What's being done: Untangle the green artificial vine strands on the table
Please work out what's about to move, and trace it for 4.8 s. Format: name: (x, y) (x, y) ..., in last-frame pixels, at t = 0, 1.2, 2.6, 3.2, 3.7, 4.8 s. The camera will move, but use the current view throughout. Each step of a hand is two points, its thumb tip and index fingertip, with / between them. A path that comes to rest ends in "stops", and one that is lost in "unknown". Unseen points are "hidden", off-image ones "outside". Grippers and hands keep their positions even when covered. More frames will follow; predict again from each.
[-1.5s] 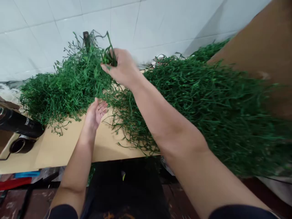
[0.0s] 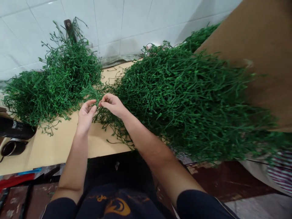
small bunch of green vine strands: hidden hidden hidden (123, 105) (134, 101) (126, 83)
left hand: (97, 105)/(94, 101) (92, 94)/(94, 88) (135, 87)/(130, 86) (123, 105)/(118, 111) (103, 76)/(101, 77) (119, 111)/(118, 118)
right hand: (99, 104)/(102, 103) (107, 93)/(111, 84) (134, 98)/(127, 108) (124, 96)/(126, 108) (137, 92)/(129, 105) (126, 74)/(128, 84)

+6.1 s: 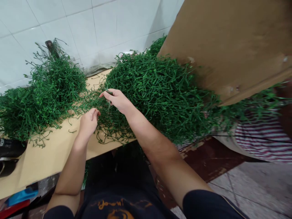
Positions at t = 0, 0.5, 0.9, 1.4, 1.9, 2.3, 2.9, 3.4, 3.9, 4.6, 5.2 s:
small bunch of green vine strands: (106, 99) (104, 92) (103, 89) (111, 95) (104, 99) (104, 100) (119, 98) (110, 96) (120, 102) (111, 104) (117, 106)
left hand: (97, 111)/(99, 117) (101, 122)/(102, 128) (90, 96)/(93, 99) (105, 98)/(105, 106) (87, 90)/(88, 102) (87, 87)/(88, 97) (112, 91)/(111, 97) (107, 80)/(104, 94) unknown
right hand: (101, 92)/(101, 97) (107, 84)/(106, 89) (102, 83)/(102, 90) (110, 81)/(112, 90) (100, 94)/(109, 101) (102, 100)/(112, 111) (119, 91)/(120, 102) (110, 88)/(116, 101) (117, 91)/(120, 103) (108, 96)/(111, 106) (114, 94)/(117, 105)

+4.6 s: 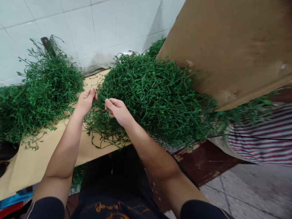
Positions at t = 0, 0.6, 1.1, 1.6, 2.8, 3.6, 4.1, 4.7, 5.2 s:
small bunch of green vine strands: (107, 107) (114, 109) (128, 87) hidden (103, 97) (99, 106) (108, 106) (99, 113) (102, 115)
left hand: (97, 85)/(95, 99) (94, 84)/(93, 97) (116, 101)/(115, 102) (86, 85)/(85, 89) (96, 99)/(95, 104) (93, 99)/(95, 103) (83, 98)/(82, 93) (110, 114)/(106, 115) (99, 105)/(100, 106)
right hand: (104, 99)/(107, 109) (111, 97)/(114, 108) (131, 69)/(130, 89) unknown

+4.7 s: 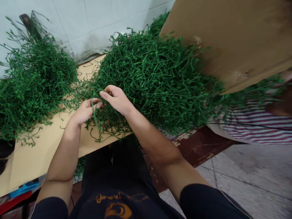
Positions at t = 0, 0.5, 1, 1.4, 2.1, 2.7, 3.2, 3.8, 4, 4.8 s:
small bunch of green vine strands: (95, 105) (98, 106) (104, 118) (100, 98) (91, 95) (91, 105) (106, 101) (115, 96) (105, 103) (111, 93)
left hand: (107, 105)/(103, 106) (95, 96)/(96, 96) (74, 89)/(80, 91) (99, 94)/(101, 93) (97, 103)/(98, 113) (84, 92)/(85, 100) unknown
right hand: (97, 92)/(106, 97) (99, 97)/(107, 101) (102, 101)/(113, 108) (104, 91)/(109, 99) (93, 81)/(100, 89) (92, 103)/(104, 109) (108, 93)/(113, 105) (110, 90)/(112, 96) (101, 101)/(107, 107) (109, 86)/(113, 96)

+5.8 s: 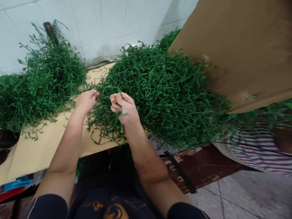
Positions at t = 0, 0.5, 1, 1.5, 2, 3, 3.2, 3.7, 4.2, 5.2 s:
small bunch of green vine strands: (114, 97) (121, 101) (109, 93) (117, 99) (124, 94) (113, 103) (118, 103) (124, 95) hidden hidden
left hand: (97, 96)/(98, 101) (104, 108)/(106, 113) (95, 111)/(96, 117) (84, 92)/(85, 95) (80, 95)/(79, 100) (78, 103)/(75, 108) (80, 103)/(79, 108) (93, 112)/(94, 117) (87, 117)/(93, 116) (110, 126)/(111, 133)
right hand: (114, 93)/(116, 101) (119, 81)/(122, 93) (105, 76)/(109, 85) (111, 79)/(109, 91) (130, 78)/(129, 83) (104, 82)/(95, 99) (106, 82)/(95, 98) (96, 95)/(100, 102) unknown

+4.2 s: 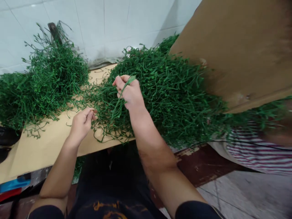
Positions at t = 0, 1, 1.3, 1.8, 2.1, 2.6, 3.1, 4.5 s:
small bunch of green vine strands: hidden hidden (134, 86) (131, 90) (127, 89) (99, 99) (96, 100) (102, 99)
left hand: (92, 115)/(97, 115) (115, 124)/(116, 131) (97, 107)/(98, 101) (115, 103)/(117, 101) (106, 98)/(105, 103) (107, 103)/(101, 104) (105, 103)/(101, 107) (112, 97)/(111, 95)

